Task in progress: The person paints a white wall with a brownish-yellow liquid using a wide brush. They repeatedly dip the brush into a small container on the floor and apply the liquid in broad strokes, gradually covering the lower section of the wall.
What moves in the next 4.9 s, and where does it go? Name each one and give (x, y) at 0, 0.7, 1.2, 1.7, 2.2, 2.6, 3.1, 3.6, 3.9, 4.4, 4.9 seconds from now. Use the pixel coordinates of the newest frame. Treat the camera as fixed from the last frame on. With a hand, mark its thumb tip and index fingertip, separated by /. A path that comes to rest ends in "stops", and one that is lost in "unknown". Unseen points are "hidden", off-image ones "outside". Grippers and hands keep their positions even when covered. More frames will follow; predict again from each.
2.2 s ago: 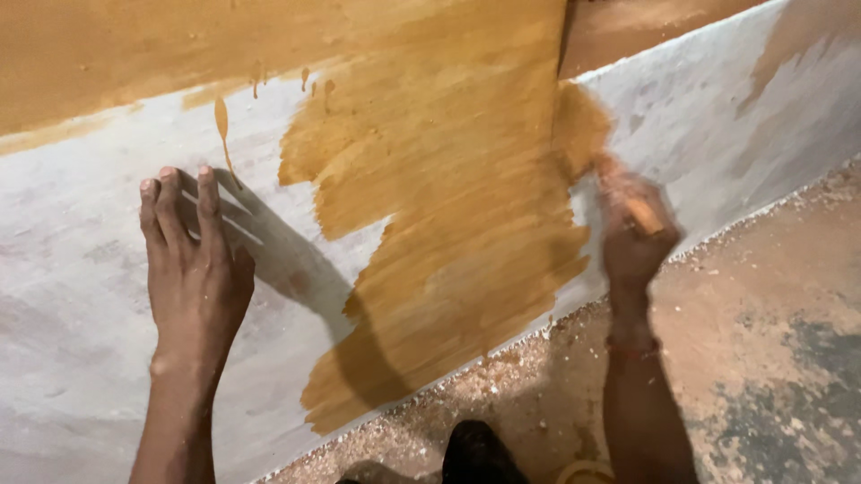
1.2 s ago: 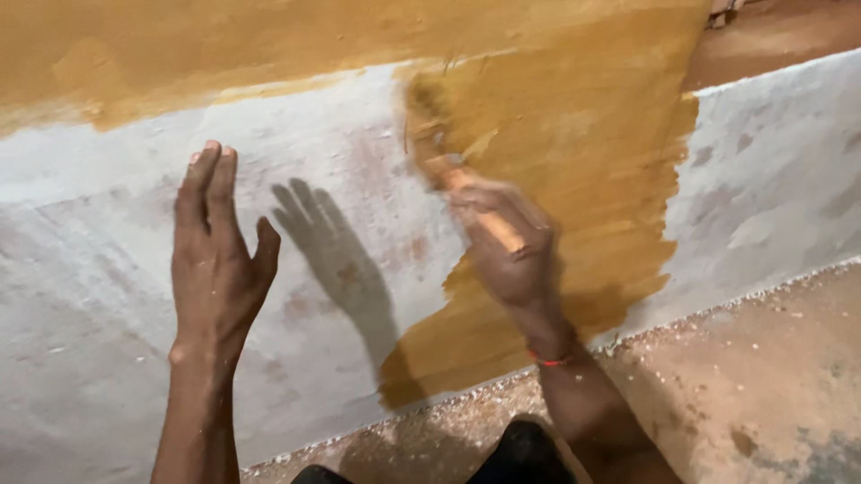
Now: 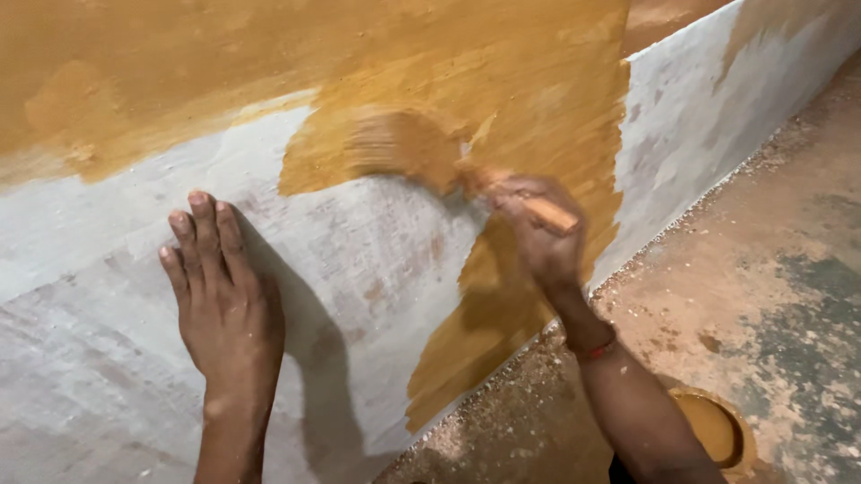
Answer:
wide paintbrush with orange handle: (460, 171) (417, 262) (439, 287) (581, 209) (431, 311) (515, 260) (568, 223) (452, 267) (623, 134) (466, 168) (537, 68)
left hand: (242, 275)/(219, 208) (266, 315)/(234, 242) (256, 319)/(245, 237) (253, 318)/(246, 243) (271, 318)/(242, 248) (267, 322)/(244, 251) (258, 310)/(233, 233) (286, 263)/(261, 187) (292, 254)/(245, 171) (310, 201)/(262, 117) (357, 228)/(259, 114)
right hand: (509, 198)/(509, 188) (473, 284)/(466, 288) (486, 307)/(474, 312) (587, 244)/(583, 237) (475, 334)/(467, 331) (525, 292)/(523, 284) (593, 250)/(584, 243) (498, 287)/(495, 293) (626, 161)/(622, 155) (509, 189)/(512, 180) (545, 105)/(537, 100)

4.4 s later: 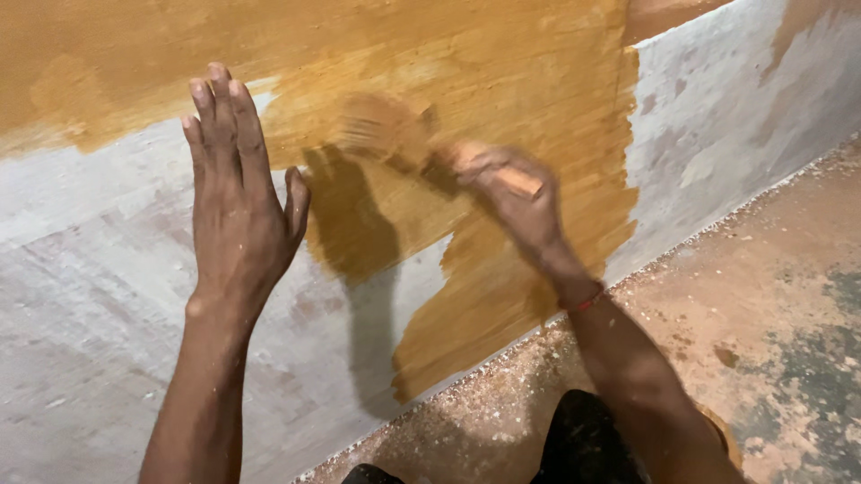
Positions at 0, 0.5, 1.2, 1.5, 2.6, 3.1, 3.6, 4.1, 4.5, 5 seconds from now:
wide paintbrush with orange handle: (439, 152) (523, 55) outside (587, 25) (465, 199) (690, 98) (458, 252) (614, 186) (401, 335) (514, 269)
left hand: (290, 171)/(234, 96) (332, 199)/(234, 93) (348, 209)/(261, 87) (381, 208)/(312, 82) (413, 230)/(367, 115) (394, 251)/(344, 147) (377, 244)/(328, 158) (325, 269)/(274, 196) (329, 265)/(265, 199) (317, 282)/(253, 220)
right hand: (481, 175)/(481, 166) (531, 93)/(522, 87) outside (598, 54)/(589, 45) (516, 219)/(514, 217) (696, 119)/(693, 111) (493, 276)/(489, 275) (622, 207)/(621, 201) (444, 362)/(441, 362) (526, 302)/(524, 291)

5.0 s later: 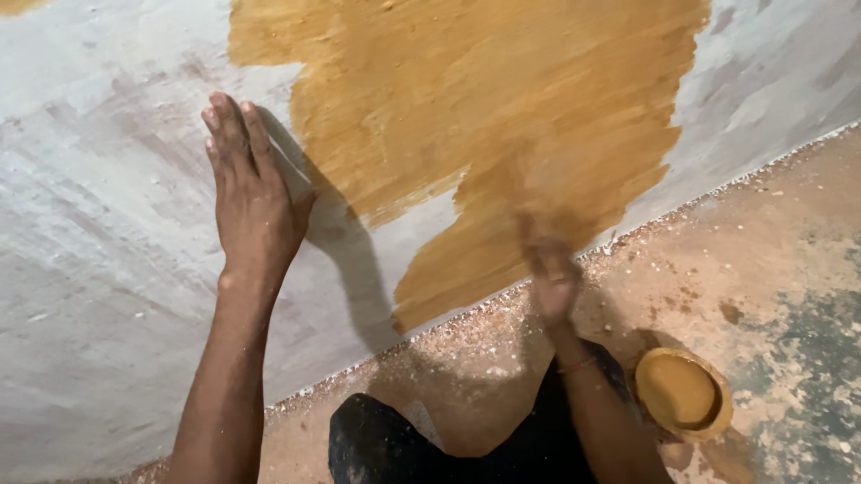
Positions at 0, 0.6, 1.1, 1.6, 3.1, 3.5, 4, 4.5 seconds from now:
wide paintbrush with orange handle: (529, 212) (574, 208) (385, 316) (473, 265) (462, 230) (577, 140) (608, 131) (646, 149)
left hand: (313, 195)/(242, 107) (334, 212)/(274, 131) (331, 218)/(264, 145) (313, 231)/(267, 151) (319, 191)/(278, 104) (313, 178)/(259, 78) (333, 166)/(284, 61) (362, 176)/(331, 79)
right hand: (535, 249)/(535, 237) (567, 247)/(569, 234) (432, 330)/(427, 325) (470, 299)/(467, 293) (491, 271)/(493, 257) (598, 180)/(593, 177) (615, 167)/(612, 160) (652, 184)/(648, 180)

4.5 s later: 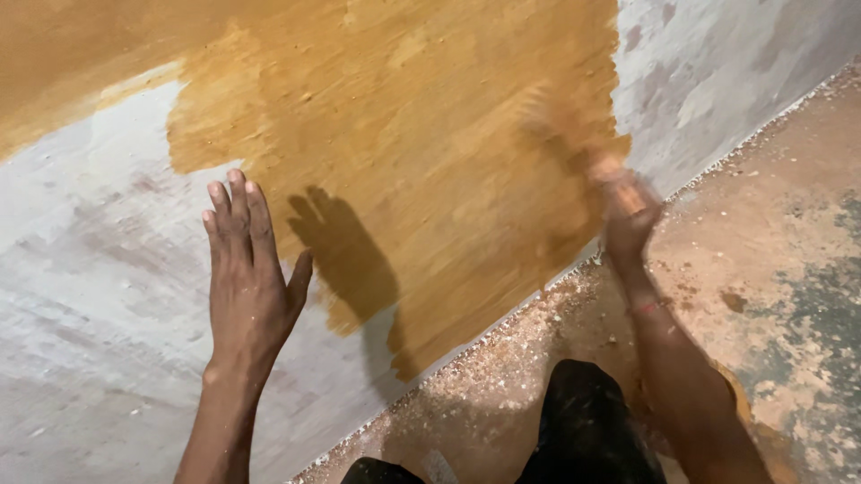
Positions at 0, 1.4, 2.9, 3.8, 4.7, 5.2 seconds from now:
wide paintbrush with orange handle: (587, 153) (479, 281) (626, 150) (420, 100) (783, 383) (745, 386)
left hand: (310, 253)/(253, 183) (361, 241)/(320, 183) (312, 253)/(252, 197) (206, 240)/(153, 173) (645, 377)/(630, 322) (647, 383)/(636, 340)
right hand: (602, 184)/(597, 181) (510, 306)/(506, 306) (625, 185)/(619, 181) (454, 141)/(441, 128) (810, 385)/(809, 383) (754, 384)/(759, 383)

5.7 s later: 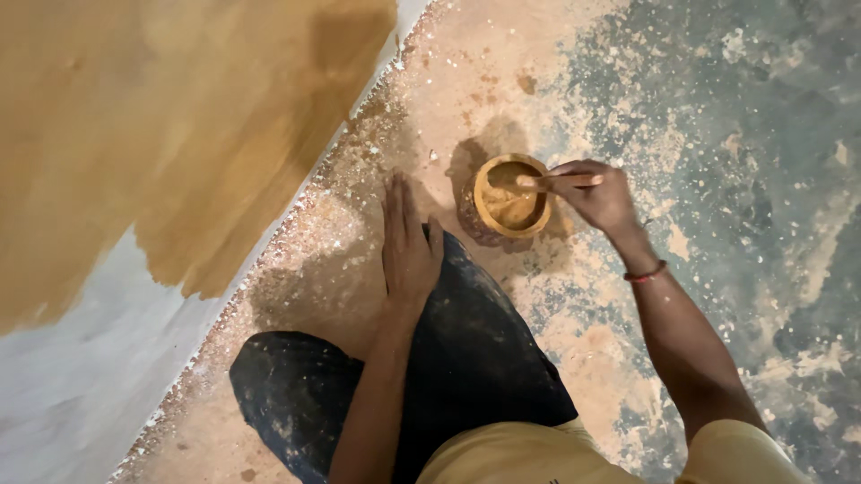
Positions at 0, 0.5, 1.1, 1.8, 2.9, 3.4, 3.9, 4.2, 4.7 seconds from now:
wide paintbrush with orange handle: (535, 184) (537, 188) (571, 214) (592, 201) (319, 92) (259, 177) (235, 262) (320, 345) (64, 406)
left hand: (433, 217)/(403, 179) (429, 224)/(392, 185) (435, 228)/(390, 184) (447, 229)/(404, 186) (23, 451)/outside outside outside outside outside
right hand: (548, 182)/(550, 179) (547, 178)/(550, 176) (589, 230)/(586, 215) (630, 191)/(628, 191) (389, 148)/(371, 142) (306, 213)/(297, 207) (265, 313)/(268, 316) (331, 393)/(339, 401) (136, 451)/(117, 414)

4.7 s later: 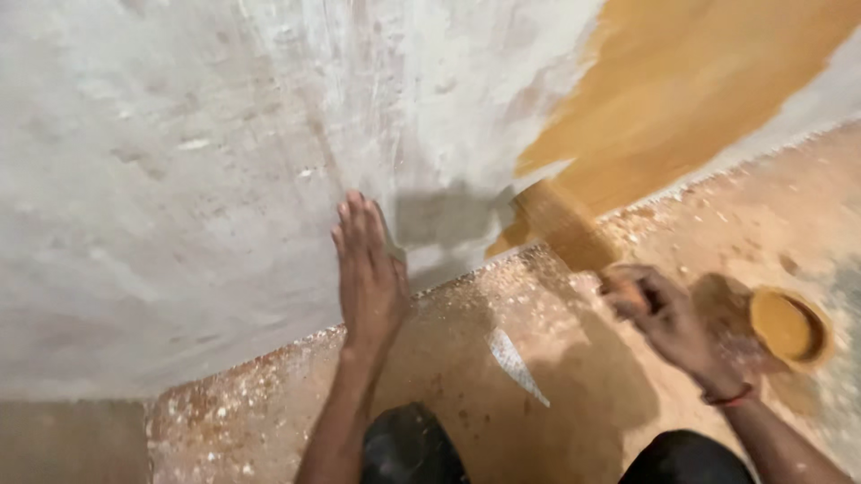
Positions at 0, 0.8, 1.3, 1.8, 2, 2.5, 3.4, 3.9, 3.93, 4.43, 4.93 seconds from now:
wide paintbrush with orange handle: (587, 250) (590, 250) (373, 355) (554, 267) (461, 280) (481, 282) (436, 299) (386, 314) (362, 337) (611, 248) (385, 319)
left hand: (381, 247)/(363, 197) (415, 218)/(410, 170) (328, 241)/(306, 196) (327, 249)/(311, 190) (320, 244)/(314, 187) (321, 244)/(320, 184) (313, 235)/(306, 180) (304, 229)/(286, 164) (307, 227)/(288, 163) (308, 228)/(294, 162) (345, 220)/(323, 149)
right hand: (621, 301)/(618, 272) (626, 300)/(611, 270) (412, 379)/(402, 356) (540, 296)/(545, 288) (468, 309)/(466, 301) (488, 306)/(491, 295) (447, 326)/(450, 312) (418, 343)/(412, 322) (398, 360)/(389, 338) (592, 257)/(593, 252) (438, 326)/(435, 298)

